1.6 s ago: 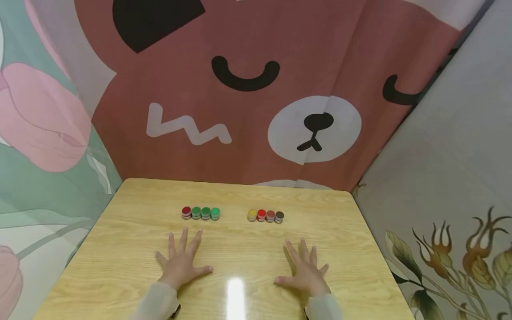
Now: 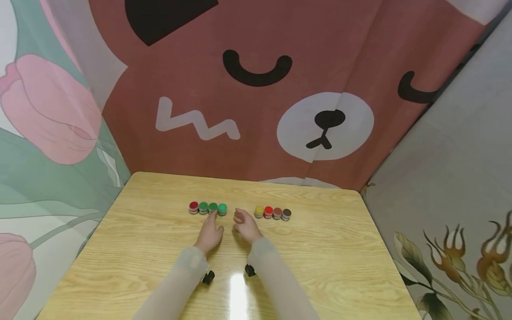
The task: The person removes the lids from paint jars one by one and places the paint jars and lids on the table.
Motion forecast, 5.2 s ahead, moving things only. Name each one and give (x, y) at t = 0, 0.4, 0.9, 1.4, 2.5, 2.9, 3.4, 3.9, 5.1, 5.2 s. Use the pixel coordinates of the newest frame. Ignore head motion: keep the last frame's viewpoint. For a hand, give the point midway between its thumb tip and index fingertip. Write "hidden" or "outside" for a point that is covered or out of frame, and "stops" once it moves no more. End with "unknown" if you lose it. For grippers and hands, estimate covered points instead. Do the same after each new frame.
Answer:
light green paint jar: (222, 212) (222, 212) (224, 213) (228, 220) (232, 233) stops
light green jar lid: (222, 207) (222, 207) (224, 209) (228, 216) (232, 230) stops
left hand: (220, 218) (220, 218) (220, 218) (223, 220) (231, 230) stops
right hand: (237, 217) (232, 215) (231, 218) (235, 222) (237, 234) stops

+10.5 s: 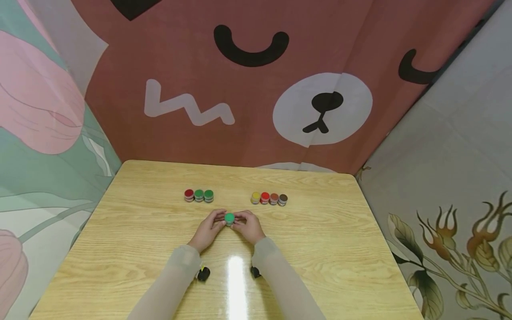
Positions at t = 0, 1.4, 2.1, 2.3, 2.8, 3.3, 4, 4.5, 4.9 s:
light green jar lid: (230, 217) (230, 217) (231, 216) (230, 217) (230, 217) (230, 217) (221, 212) (216, 218) (218, 225)
left hand: (229, 217) (230, 217) (230, 218) (231, 219) (230, 222) (232, 221) (225, 212) (218, 219) (221, 226)

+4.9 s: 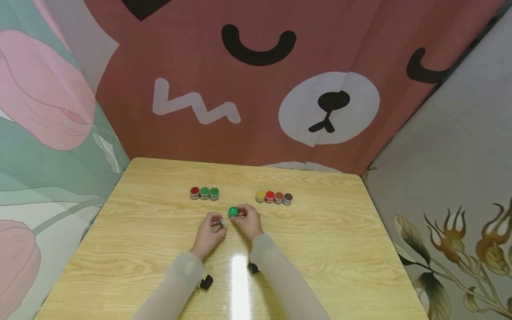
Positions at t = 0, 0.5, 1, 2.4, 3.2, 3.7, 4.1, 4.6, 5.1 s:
light green paint jar: (233, 212) (231, 207) (231, 200) (227, 195) stops
left hand: (226, 224) (227, 227) (227, 227) (230, 226) (226, 224) (213, 211) (209, 202) stops
right hand: (235, 214) (234, 209) (235, 202) (233, 196) (233, 201) (225, 202) (221, 201) stops

